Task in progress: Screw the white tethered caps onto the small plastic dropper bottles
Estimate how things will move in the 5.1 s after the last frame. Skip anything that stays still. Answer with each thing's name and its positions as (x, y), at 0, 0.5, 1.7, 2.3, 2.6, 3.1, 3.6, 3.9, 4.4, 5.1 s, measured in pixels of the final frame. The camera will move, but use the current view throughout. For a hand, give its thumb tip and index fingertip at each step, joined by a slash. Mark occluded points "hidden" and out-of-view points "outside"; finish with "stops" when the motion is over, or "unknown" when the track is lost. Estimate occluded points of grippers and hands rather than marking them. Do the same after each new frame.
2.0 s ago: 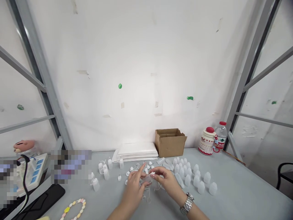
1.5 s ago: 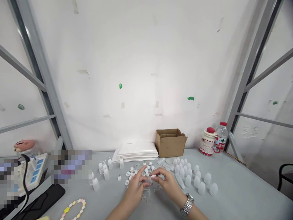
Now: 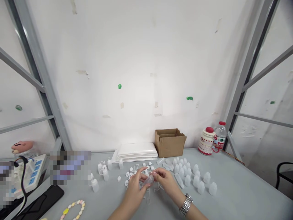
small translucent dropper bottle: (149, 180) (148, 180) (148, 179) (148, 180) (147, 181) (146, 178) (141, 175) (142, 175) (145, 178) (147, 179)
white dropper cap: (153, 174) (152, 175) (152, 174) (152, 176) (152, 177) (150, 173) (145, 169) (146, 169) (150, 174) (152, 176)
left hand: (148, 183)/(148, 169) (147, 182)/(147, 168) (146, 181)/(146, 166) (145, 182)/(147, 168) (144, 182)/(147, 168) (143, 180)/(146, 167) (141, 175)/(144, 167) (142, 176)/(145, 168) (145, 180)/(150, 172) (146, 182)/(152, 174)
right hand: (152, 172)/(150, 176) (152, 172)/(148, 174) (152, 175)/(150, 173) (153, 178)/(151, 176) (152, 176)/(153, 180) (155, 169)/(155, 175) (160, 162)/(158, 170) (156, 165)/(158, 175) (157, 165)/(159, 175) (155, 167)/(158, 177)

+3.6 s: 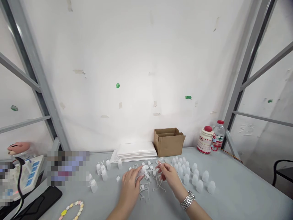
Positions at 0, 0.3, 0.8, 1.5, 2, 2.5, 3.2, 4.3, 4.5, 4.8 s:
small translucent dropper bottle: (140, 175) (141, 175) (144, 177) (146, 179) (146, 179) (146, 179) (147, 181) (116, 165) stops
white dropper cap: (144, 169) (145, 169) (149, 174) (151, 176) (151, 176) (151, 176) (151, 178) (118, 162) (115, 161) (116, 163)
left hand: (140, 175)/(143, 167) (141, 175)/(144, 167) (144, 179)/(149, 171) (145, 181)/(150, 173) (145, 181)/(150, 173) (144, 181)/(150, 174) (144, 183)/(151, 176) (120, 162)/(121, 161) (115, 163)/(116, 160) (115, 166)/(115, 160)
right hand: (158, 161)/(157, 169) (155, 165)/(157, 174) (156, 164)/(158, 174) (154, 166)/(157, 176) (154, 167)/(157, 177) (154, 167)/(158, 176) (155, 170)/(158, 178) (154, 169)/(153, 174) stops

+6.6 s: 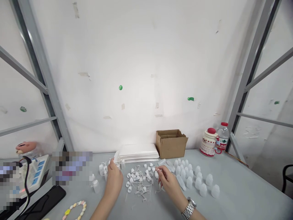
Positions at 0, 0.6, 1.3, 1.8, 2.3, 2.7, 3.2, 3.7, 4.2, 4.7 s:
small translucent dropper bottle: hidden hidden hidden (162, 174) (154, 176) (154, 176) (153, 175) (150, 178) (151, 178) (149, 181)
thin white cap tether: hidden hidden hidden (138, 186) (139, 174) (140, 170) (139, 168) (141, 170) (141, 171) (143, 173)
left hand: (116, 169)/(114, 158) (127, 164)/(121, 153) (140, 179)/(142, 182) (138, 190)/(140, 187) (140, 173)/(139, 175) (141, 171)/(142, 168) (138, 168)/(140, 166) (141, 170)/(142, 169) (142, 171)/(142, 171) (144, 172)/(144, 173)
right hand: (158, 169)/(156, 173) (163, 164)/(161, 166) (171, 175)/(165, 176) (161, 173)/(158, 169) (155, 178)/(154, 174) (155, 178)/(152, 173) (155, 178)/(152, 174) (151, 182)/(149, 178) (151, 180)/(150, 178) (149, 184)/(148, 180)

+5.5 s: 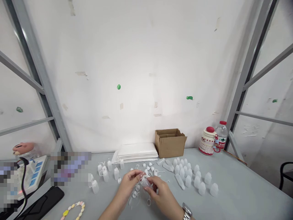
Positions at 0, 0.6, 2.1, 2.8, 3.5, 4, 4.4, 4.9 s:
left hand: (144, 173)/(145, 174) (145, 177)/(148, 170) (144, 175)/(148, 170) (143, 176)/(149, 173) (143, 176)/(150, 171) (145, 177)/(149, 176) (143, 176)/(151, 173) (144, 177)/(149, 176)
right hand: (147, 187)/(145, 182) (146, 180)/(145, 180) (145, 183)/(144, 187) (145, 183)/(144, 188) (146, 182)/(143, 188) (146, 183)/(143, 191) (150, 183)/(146, 190) (149, 185)/(144, 190)

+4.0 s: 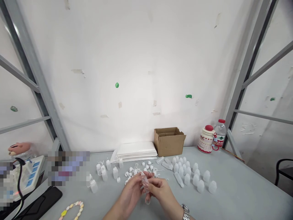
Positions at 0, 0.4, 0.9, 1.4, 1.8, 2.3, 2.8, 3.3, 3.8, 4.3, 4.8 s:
small translucent dropper bottle: (145, 182) (147, 184) (146, 185) (145, 190) (145, 187) (147, 178) (148, 178) (147, 178) (136, 174) (134, 171) (135, 170)
thin white cap tether: (141, 172) (145, 171) (143, 173) (142, 178) (141, 171) (143, 166) (144, 166) (143, 167) (132, 164) (129, 165) (130, 168)
left hand: (144, 176)/(149, 175) (142, 175)/(150, 172) (143, 176)/(149, 175) (144, 178)/(147, 181) (142, 173)/(147, 171) (144, 174)/(149, 171) (145, 180)/(149, 172) (146, 175)/(150, 171) (136, 165)/(134, 160) (137, 166)/(132, 168) (138, 167)/(133, 169)
right hand: (145, 182)/(142, 190) (149, 182)/(145, 189) (148, 184)/(143, 188) (147, 189)/(140, 195) (147, 186)/(142, 190) (144, 183)/(148, 181) (144, 181)/(148, 182) (144, 182)/(148, 182) (163, 169)/(162, 171) (159, 173)/(151, 171) (159, 177)/(151, 176)

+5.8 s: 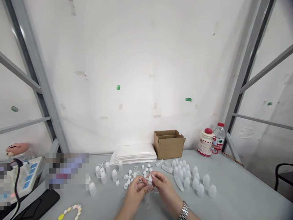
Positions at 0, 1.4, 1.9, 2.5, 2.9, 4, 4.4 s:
thin white cap tether: (144, 179) (149, 180) (151, 184) (150, 183) (150, 183) (149, 179) (149, 182)
left hand: (153, 185)/(145, 185) (149, 185)/(148, 173) (149, 193)/(147, 174) (149, 193)/(147, 175) (147, 192)/(146, 172) (148, 185)/(149, 182) (151, 185)/(151, 186)
right hand: (152, 176)/(149, 179) (151, 181)/(149, 180) (152, 183)/(152, 188) (151, 180)/(154, 188) (151, 181)/(151, 186) (152, 172)/(150, 175) (149, 181)/(150, 187)

